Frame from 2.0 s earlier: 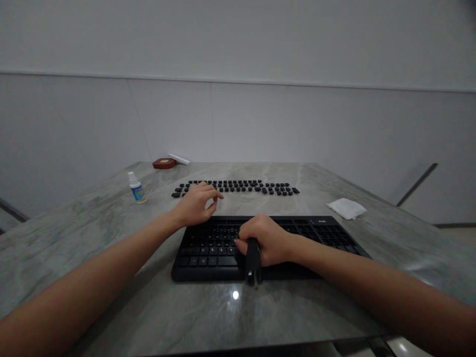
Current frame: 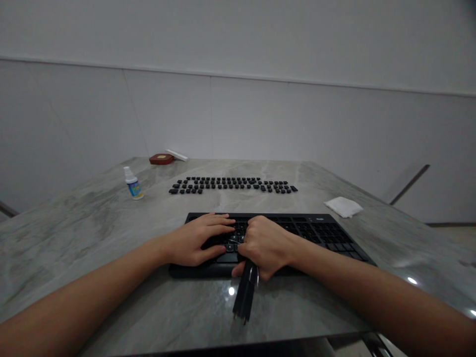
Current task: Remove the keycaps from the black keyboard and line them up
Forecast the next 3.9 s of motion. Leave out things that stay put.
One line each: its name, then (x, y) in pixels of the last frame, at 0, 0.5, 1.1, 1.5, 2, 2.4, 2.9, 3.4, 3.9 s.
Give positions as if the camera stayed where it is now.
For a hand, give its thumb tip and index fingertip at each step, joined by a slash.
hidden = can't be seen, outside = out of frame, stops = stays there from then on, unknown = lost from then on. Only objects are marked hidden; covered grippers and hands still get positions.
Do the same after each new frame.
black keycap puller: (248, 279) (248, 270) (248, 224) (251, 221) (244, 232) (242, 232) (243, 230) (245, 227) (246, 222)
left hand: (222, 250)/(237, 233) (223, 246)/(236, 243) (223, 245)/(235, 245) (224, 245)/(235, 246) (222, 246)/(227, 249) (223, 246)/(229, 248) (222, 247)/(235, 245) (222, 246)/(235, 246) (223, 248)/(240, 240)
right hand: (235, 275)/(253, 256) (234, 274)/(253, 256) (228, 231)/(251, 239) (232, 228)/(251, 239) (245, 237)/(242, 238) (246, 237)/(242, 237) (246, 237)/(243, 238) (244, 236)/(242, 238) (245, 234)/(237, 234)

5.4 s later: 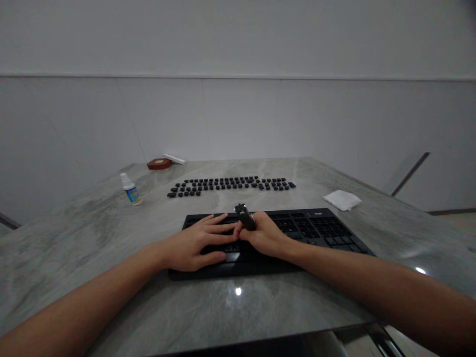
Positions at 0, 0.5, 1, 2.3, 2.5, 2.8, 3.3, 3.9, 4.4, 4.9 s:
black keycap puller: (248, 220) (248, 219) (245, 219) (246, 217) (247, 215) (248, 217) (248, 218) (257, 212) stops
black keycap: hidden hidden hidden hidden hidden hidden hidden (236, 228) (233, 233) (204, 190)
left hand: (223, 258)/(242, 237) (222, 250)/(242, 238) (222, 249)/(237, 236) (222, 250)/(232, 240) (221, 250)/(238, 239) (224, 248)/(242, 240) (235, 244)/(242, 248) (231, 239)/(237, 242) (230, 238)/(234, 232) (204, 195)/(205, 192)
right hand: (244, 235)/(235, 242) (244, 234)/(235, 242) (242, 234)/(235, 240) (242, 234)/(235, 239) (241, 234)/(235, 240) (242, 234)/(236, 241) (243, 232)/(239, 241) (247, 226)/(244, 234) (246, 228)/(241, 234) (245, 226)/(240, 232)

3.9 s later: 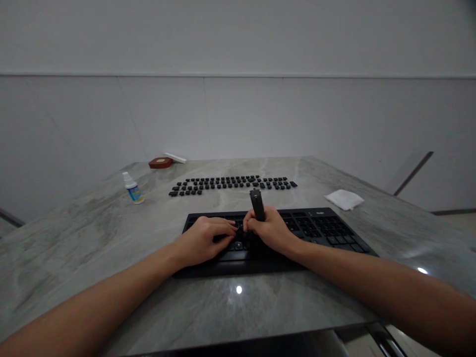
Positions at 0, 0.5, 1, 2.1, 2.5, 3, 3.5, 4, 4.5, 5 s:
black keycap: (237, 227) (235, 231) (206, 189) stops
left hand: (232, 238)/(238, 241) (232, 236)/(236, 231) (206, 194)/(207, 191) (207, 194)/(206, 191) (211, 193)/(206, 191) (211, 193)/(210, 191) (212, 194)/(215, 193) (209, 193)/(211, 194) (204, 193)/(210, 182) (195, 193)/(204, 181)

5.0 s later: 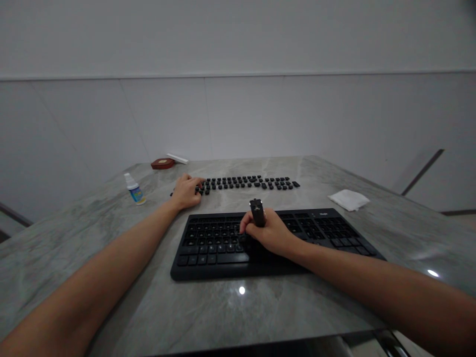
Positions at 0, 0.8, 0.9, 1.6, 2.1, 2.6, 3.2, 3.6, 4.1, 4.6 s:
black keycap puller: (258, 217) (258, 217) (259, 218) (258, 218) (259, 217) (255, 222) (263, 258) (271, 265) (270, 264) (264, 249)
left hand: (196, 194)/(205, 182) (193, 190)/(201, 178) (187, 187)/(194, 174) (189, 189)/(198, 182) (188, 186)/(197, 178) (225, 220)/(238, 224) (238, 237)/(241, 242) (237, 238)/(237, 243) (237, 237)/(239, 240) (231, 237)/(236, 240)
right hand: (249, 229)/(242, 236) (249, 229)/(243, 235) (249, 229)/(243, 235) (249, 229)/(243, 235) (249, 228)/(243, 234) (249, 232)/(244, 232) (251, 244)/(245, 241) (250, 242)/(247, 244) (254, 246)/(257, 247) (254, 242)/(255, 244)

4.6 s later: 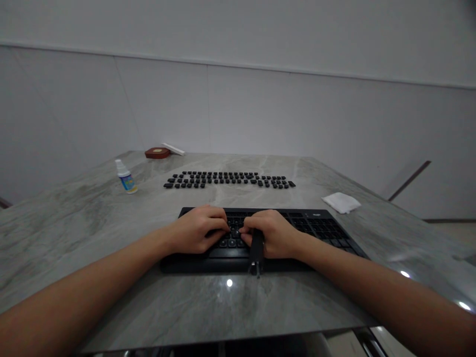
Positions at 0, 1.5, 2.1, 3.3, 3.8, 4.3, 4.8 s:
black keycap puller: (257, 246) (257, 224) (245, 224) (253, 218) (252, 214) (256, 214) (260, 216)
left hand: (225, 232)/(229, 236) (224, 235)/(233, 238) (224, 236)/(235, 238) (224, 235)/(233, 239) (224, 235)/(233, 238) (229, 243)/(246, 239) (228, 244)/(245, 243)
right hand: (248, 238)/(249, 240) (243, 231)/(251, 237) (244, 232)/(240, 230) (247, 230)/(238, 232) (247, 230)/(240, 234) (244, 229)/(239, 234) (238, 237)/(237, 241)

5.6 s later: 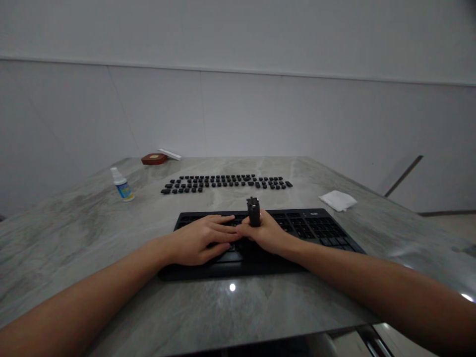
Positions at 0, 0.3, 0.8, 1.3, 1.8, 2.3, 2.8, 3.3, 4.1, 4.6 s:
black keycap puller: (254, 215) (254, 217) (253, 216) (253, 217) (254, 216) (252, 212) (250, 209) (250, 218) (259, 213) (264, 213)
left hand: (228, 247)/(248, 241) (228, 247)/(248, 242) (229, 247)/(249, 241) (229, 247)/(250, 241) (229, 247)/(250, 240) (229, 246)/(249, 240) (238, 241)/(245, 247) (238, 242)/(243, 247) (236, 242)/(246, 238) (230, 233)/(236, 224)

